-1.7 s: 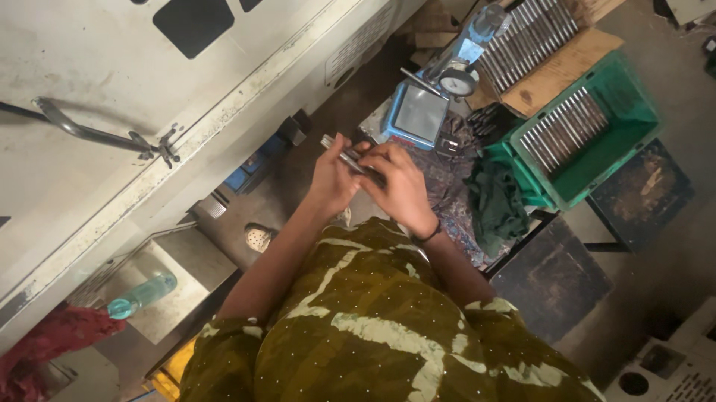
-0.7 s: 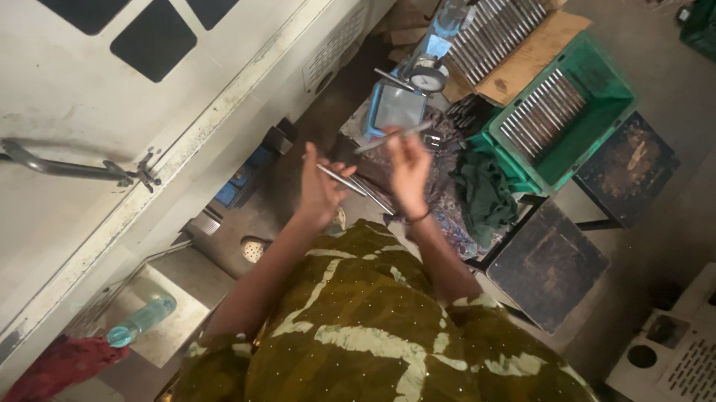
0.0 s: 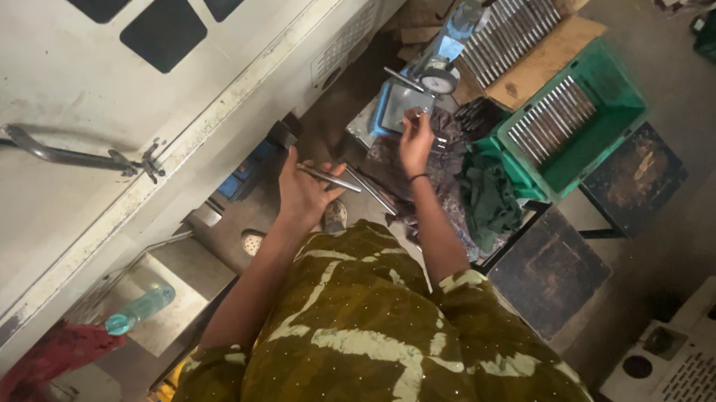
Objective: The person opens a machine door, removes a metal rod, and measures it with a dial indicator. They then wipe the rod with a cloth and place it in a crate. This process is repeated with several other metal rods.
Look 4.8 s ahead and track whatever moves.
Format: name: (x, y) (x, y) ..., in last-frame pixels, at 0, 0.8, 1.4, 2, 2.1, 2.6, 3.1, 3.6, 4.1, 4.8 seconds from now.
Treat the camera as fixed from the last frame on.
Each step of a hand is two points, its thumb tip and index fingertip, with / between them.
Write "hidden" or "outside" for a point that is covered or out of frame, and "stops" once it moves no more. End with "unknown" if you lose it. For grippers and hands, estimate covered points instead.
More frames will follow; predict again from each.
steel rod: (416, 116) (415, 111) (419, 100) (419, 99) (419, 99) (403, 133) (378, 147) (404, 158) (418, 135) (437, 125)
steel rod: (329, 178) (330, 180) (331, 177) (333, 176) (333, 176) (329, 161) (346, 144) (351, 152) (338, 149) (318, 147)
dark slotted gauge block: (441, 143) (441, 143) (441, 143) (441, 143) (441, 143) (441, 143) (441, 143) (441, 143) (413, 138) (381, 132)
left hand: (289, 147)/(310, 162) (293, 149)/(311, 166) (295, 146)/(311, 163) (298, 144)/(315, 161) (299, 144)/(315, 160) (316, 144)/(326, 134) (341, 125)/(353, 115) (346, 127)/(358, 124) (340, 122)/(345, 124) (301, 115)/(307, 113)
right hand: (406, 108)/(410, 100) (405, 103)/(409, 100) (406, 94)/(413, 90) (405, 92)/(413, 87) (406, 91)/(415, 86) (386, 138)/(394, 131) (384, 160)/(388, 145) (400, 164)/(401, 158) (400, 140)/(425, 114) (408, 137)/(415, 121)

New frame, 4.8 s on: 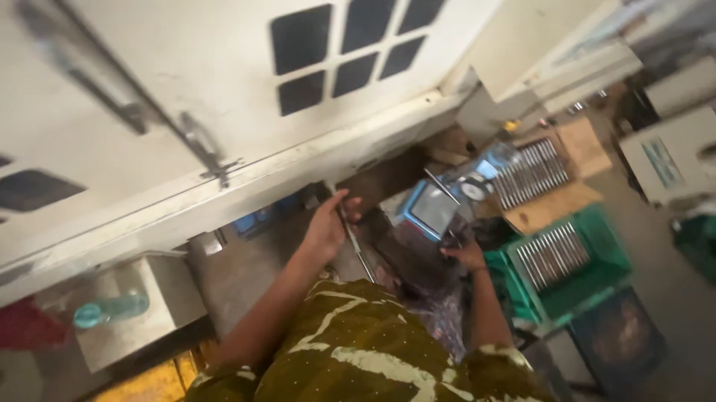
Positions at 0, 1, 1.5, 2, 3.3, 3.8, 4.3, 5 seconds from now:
steel rod: (456, 241) (352, 211) (410, 201) (376, 259) (373, 268) (391, 266) (389, 266) (381, 255)
steel rod: (347, 226) (329, 223) (327, 266) (376, 298) (349, 289) (360, 282) (359, 282) (349, 266)
dark slotted gauge block: (450, 241) (327, 349) (434, 301) outside outside outside outside outside
left hand: (343, 194)/(347, 194) (342, 221)/(337, 217) (304, 235)/(327, 247) (333, 255)/(360, 267) (345, 258)/(355, 263) (363, 252)/(373, 260) (365, 252)/(375, 264) (362, 242)/(367, 247)
right hand: (428, 244)/(437, 231) (344, 230)/(340, 227) (417, 196)/(409, 195) (400, 259)/(380, 247) (392, 267)/(384, 271) (397, 286)/(391, 276) (398, 287)/(395, 280) (390, 273)/(389, 268)

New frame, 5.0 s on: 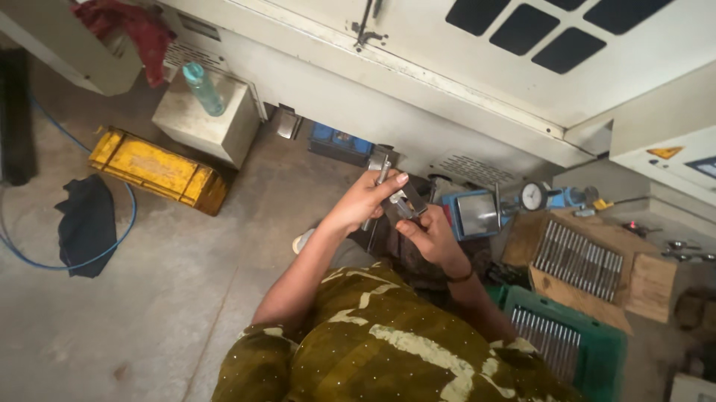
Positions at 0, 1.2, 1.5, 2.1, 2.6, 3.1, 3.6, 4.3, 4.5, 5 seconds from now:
steel rod: (405, 208) (449, 200) (432, 198) (438, 209) (437, 205) (426, 203) (410, 210) (434, 250) (449, 287) (447, 294)
steel rod: (378, 188) (389, 189) (409, 187) (404, 192) (402, 196) (397, 196) (392, 200) (423, 235) (443, 274) (443, 287)
dark slotted gauge block: (404, 201) (358, 156) (377, 174) (386, 194) (399, 195) (398, 196) (392, 204) (405, 238) (415, 269) (429, 290)
left hand: (404, 176)/(402, 189) (329, 140)/(351, 146) (354, 153)/(379, 165) (383, 166)/(396, 183) (396, 174)/(404, 179) (395, 174)/(405, 188) (392, 174)/(396, 191) (403, 224)/(400, 224) (412, 259)/(412, 249) (408, 241)/(413, 236)
right hand: (399, 224)/(401, 225) (408, 202)/(410, 186) (406, 189)/(400, 182) (414, 213)/(403, 203) (416, 208)/(410, 217) (408, 208)/(411, 217) (393, 225)/(398, 220) (410, 240)/(405, 243) (430, 269)/(423, 275) (431, 277)/(432, 288)

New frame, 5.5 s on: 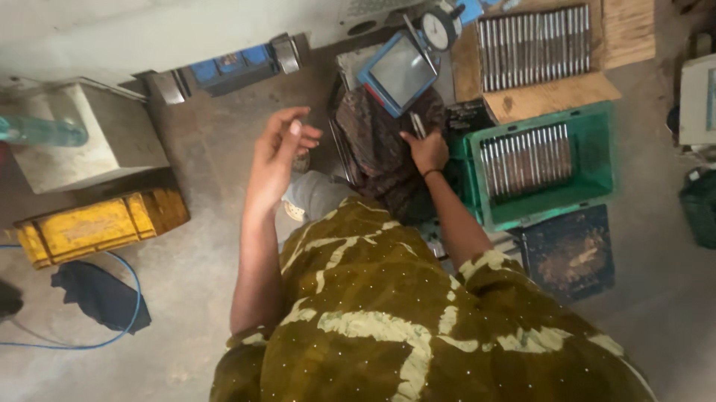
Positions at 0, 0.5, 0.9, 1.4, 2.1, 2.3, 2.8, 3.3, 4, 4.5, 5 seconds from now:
steel rod: (421, 126) (432, 118) (438, 118) (437, 111) (330, 81) (294, 106) (308, 118) (302, 114) (292, 111) (280, 125) (291, 128)
steel rod: (416, 127) (423, 118) (431, 116) (428, 111) (312, 91) (270, 118) (283, 127) (279, 127) (262, 113) (271, 140) (272, 131)
flat metal snap gauge: hidden (412, 123) (414, 125) (423, 124) (305, 111) (252, 111) (269, 113) (267, 127) (248, 92) (260, 110) (284, 136)
left hand: (296, 126)/(305, 112) (305, 120)/(316, 109) (312, 117)/(325, 108) (310, 100)/(326, 95) (269, 99)/(297, 96) (221, 100)/(250, 97) (249, 102)/(279, 98) (247, 105)/(268, 109) (233, 118)/(247, 104) (240, 120)/(259, 113) (257, 119)/(281, 115)
right hand: (397, 129)/(426, 130) (398, 122)/(413, 123) (409, 117)/(421, 124) (407, 107)/(419, 113) (312, 124)/(311, 111) (301, 142)/(292, 114) (315, 138)/(310, 121) (303, 132)/(307, 130) (283, 134)/(280, 123) (299, 133)/(284, 117) (310, 132)/(307, 119)

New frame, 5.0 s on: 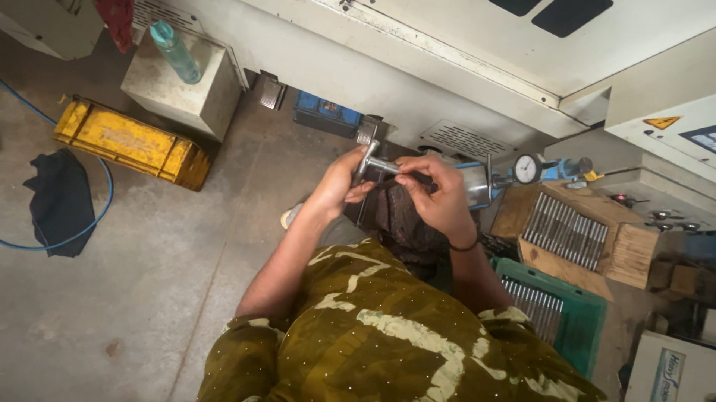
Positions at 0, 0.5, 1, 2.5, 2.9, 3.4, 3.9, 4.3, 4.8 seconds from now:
steel rod: (388, 168) (384, 176) (390, 180) (378, 186) (353, 198) (361, 205) (369, 210) (372, 209) (499, 242)
steel rod: (365, 163) (372, 165) (375, 169) (370, 189) (346, 197) (354, 207) (362, 211) (364, 209) (491, 239)
flat metal snap gauge: (370, 172) (376, 175) (386, 175) (390, 169) (443, 195) (441, 243) hidden hidden hidden
left hand: (362, 149)/(379, 158) (365, 153)/(378, 154) (373, 155)/(383, 168) (370, 165)/(386, 165) (345, 163)/(365, 177) (351, 167)/(371, 180) (348, 170)/(378, 188) (354, 167)/(377, 191) (367, 179)/(385, 194)
right hand: (399, 179)/(404, 169) (397, 184)/(401, 179) (388, 191)/(387, 180) (375, 162)/(382, 159) (435, 191)/(429, 202) (436, 225)/(432, 231) (419, 216)/(426, 216) (357, 211)/(359, 199) (484, 238)/(483, 235)

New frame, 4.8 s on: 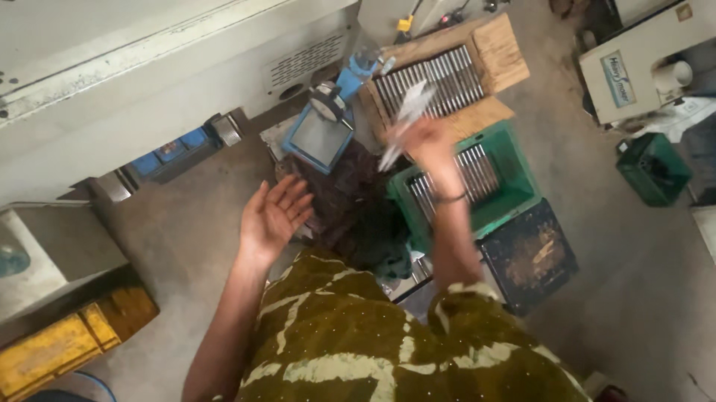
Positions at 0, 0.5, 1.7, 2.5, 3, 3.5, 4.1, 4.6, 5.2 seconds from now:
steel rod: (411, 123) (451, 90) (436, 96) (430, 101) hidden hidden hidden hidden hidden
steel rod: (403, 126) (445, 93) (429, 99) (423, 103) hidden hidden hidden hidden hidden
left hand: (263, 182)/(293, 174) (241, 203)/(262, 196) (237, 202)/(256, 200) (228, 196)/(246, 193) (217, 201)/(237, 197) (203, 205)/(222, 202) (254, 183)/(272, 183) (289, 176)/(306, 179) (282, 181)/(300, 184)
right hand: (397, 131)/(395, 128) (424, 90)/(436, 82) (420, 95)/(433, 49) (410, 94)/(437, 57) (401, 61)/(412, 55) (435, 87)/(441, 74) (398, 188)/(399, 174) (388, 176)/(388, 166) (382, 176)/(379, 170)

